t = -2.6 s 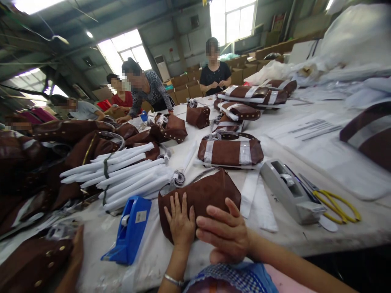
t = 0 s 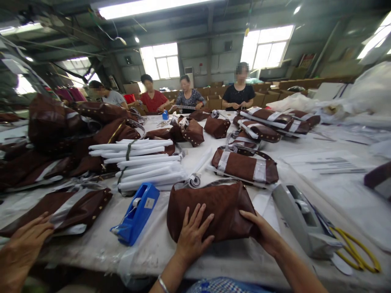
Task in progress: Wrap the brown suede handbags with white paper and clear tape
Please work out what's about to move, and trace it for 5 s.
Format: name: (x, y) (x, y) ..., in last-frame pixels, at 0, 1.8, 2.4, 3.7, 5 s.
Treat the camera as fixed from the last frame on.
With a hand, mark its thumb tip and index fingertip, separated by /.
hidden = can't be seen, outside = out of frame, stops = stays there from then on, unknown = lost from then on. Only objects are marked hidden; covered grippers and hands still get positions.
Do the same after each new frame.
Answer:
left hand: (210, 234)/(213, 216) (205, 222)/(208, 221) (192, 235)/(197, 223) (216, 238)/(220, 221) (197, 233)/(199, 215)
right hand: (242, 210)/(237, 201) (194, 226)/(184, 217) (231, 222)/(218, 212) (220, 213)/(218, 194) (240, 213)/(223, 211)

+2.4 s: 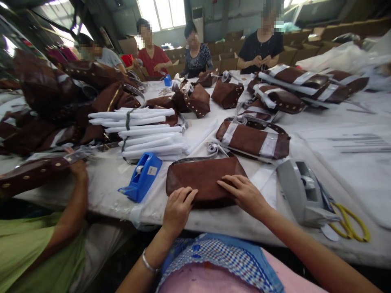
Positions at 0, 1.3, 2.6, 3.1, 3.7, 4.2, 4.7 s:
brown suede handbag: (206, 181) (205, 183) (204, 183) (209, 158) (212, 178) stops
left hand: (190, 200)/(195, 190) (213, 204)/(218, 190) (194, 198)/(197, 184) (217, 191)/(214, 174) (216, 205)/(217, 209) (201, 195)/(207, 183) (202, 193)/(205, 182)
right hand: (229, 192)/(217, 183) (219, 184)/(219, 166) (238, 186)/(222, 182) (223, 175)/(221, 156) (203, 187)/(201, 173) (225, 184)/(225, 169) (212, 136)/(203, 132)

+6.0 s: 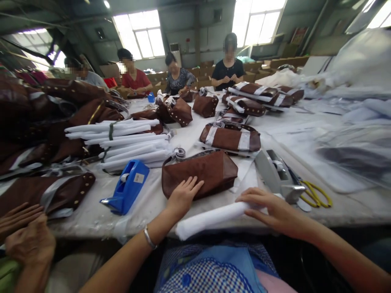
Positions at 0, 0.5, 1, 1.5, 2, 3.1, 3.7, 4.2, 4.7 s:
brown suede handbag: (199, 175) (202, 173) (200, 173) (198, 174) (198, 174) (193, 169) (190, 164) stops
white paper roll: (214, 217) (209, 196) (209, 193) (185, 200) (183, 200) (217, 173) (210, 164) (208, 165) (207, 165)
white paper strip: (243, 173) (243, 173) (243, 173) (243, 173) (243, 173) (241, 175) (233, 201) (231, 201) (225, 210)
left hand: (190, 192)/(202, 182) (196, 199)/(203, 181) (189, 194)/(202, 184) (209, 191)/(218, 181) (205, 192)/(216, 181) (188, 186)/(198, 173) (187, 181)/(190, 166) stops
right hand: (246, 211)/(236, 202) (212, 195)/(205, 192) (232, 188)/(220, 180) (230, 185)/(220, 181) (228, 191)/(223, 190) (231, 182)/(230, 179) (221, 216)/(215, 209) (212, 226)/(212, 202) (225, 204)/(220, 198)

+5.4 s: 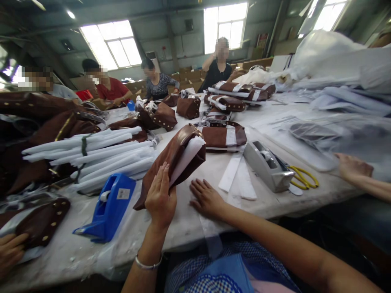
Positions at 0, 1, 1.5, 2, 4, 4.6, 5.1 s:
brown suede handbag: (171, 165) (184, 189) (185, 194) stops
left hand: (170, 183)/(166, 166) (187, 211)/(197, 202) (194, 217)/(202, 208) (193, 214)/(201, 206) (193, 217)/(202, 208) (197, 217)/(201, 208) (196, 216)/(201, 208)
right hand: (190, 203)/(190, 186) (225, 208)/(215, 202) (201, 165)/(193, 169) (192, 166)/(193, 168) (181, 172)/(184, 169) (166, 159)/(165, 154) (167, 155)/(165, 152)

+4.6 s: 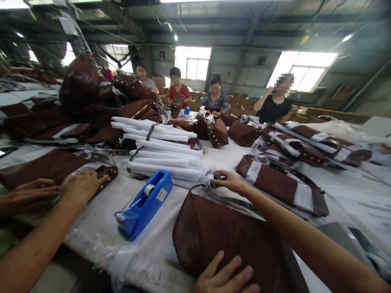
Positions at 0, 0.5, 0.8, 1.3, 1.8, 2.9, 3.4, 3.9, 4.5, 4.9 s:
brown suede handbag: (232, 247) (234, 245) (236, 247) (233, 248) (236, 251) (241, 251) (239, 252) (241, 254) (241, 252) (233, 233)
white paper strip: hidden hidden hidden hidden hidden (263, 223) (248, 210) (272, 195) (276, 196) (274, 234)
left hand: outside/(256, 288) outside/(257, 289) (244, 292)/(257, 289) outside/(258, 286) outside/(259, 290) outside/(263, 289) (243, 292)/(263, 288) (243, 292)/(264, 290) (243, 291)/(264, 291) (237, 271)/(257, 266)
right hand: (214, 181)/(213, 173) (218, 177)/(214, 171) (220, 187)/(216, 182) (214, 200)/(215, 199) (232, 209)/(231, 206) (255, 216)/(257, 217) (245, 209)/(246, 208) (246, 202)/(246, 198) (273, 212)/(262, 208) (285, 257)/(277, 252)

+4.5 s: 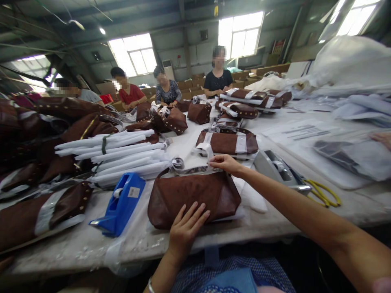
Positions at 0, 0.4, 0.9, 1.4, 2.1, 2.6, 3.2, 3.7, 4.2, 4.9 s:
brown suede handbag: (194, 199) (188, 191) stops
white paper strip: (209, 152) (210, 177) (214, 185) (213, 182) (214, 188) stops
left hand: (198, 220)/(209, 213) (196, 212)/(206, 202) (203, 212)/(210, 202) (207, 212)/(217, 202) (207, 213)/(219, 204) (206, 212)/(219, 205) (209, 215)/(219, 205) (209, 216)/(218, 207) stops
right hand: (208, 164)/(208, 165) (218, 187)/(215, 187) (225, 196)/(215, 197) (225, 202)/(215, 198) (215, 246)/(208, 244) (240, 250)/(229, 247) (232, 218)/(220, 212) (233, 229)/(221, 226) (233, 232)/(225, 230) (229, 207)/(219, 205)

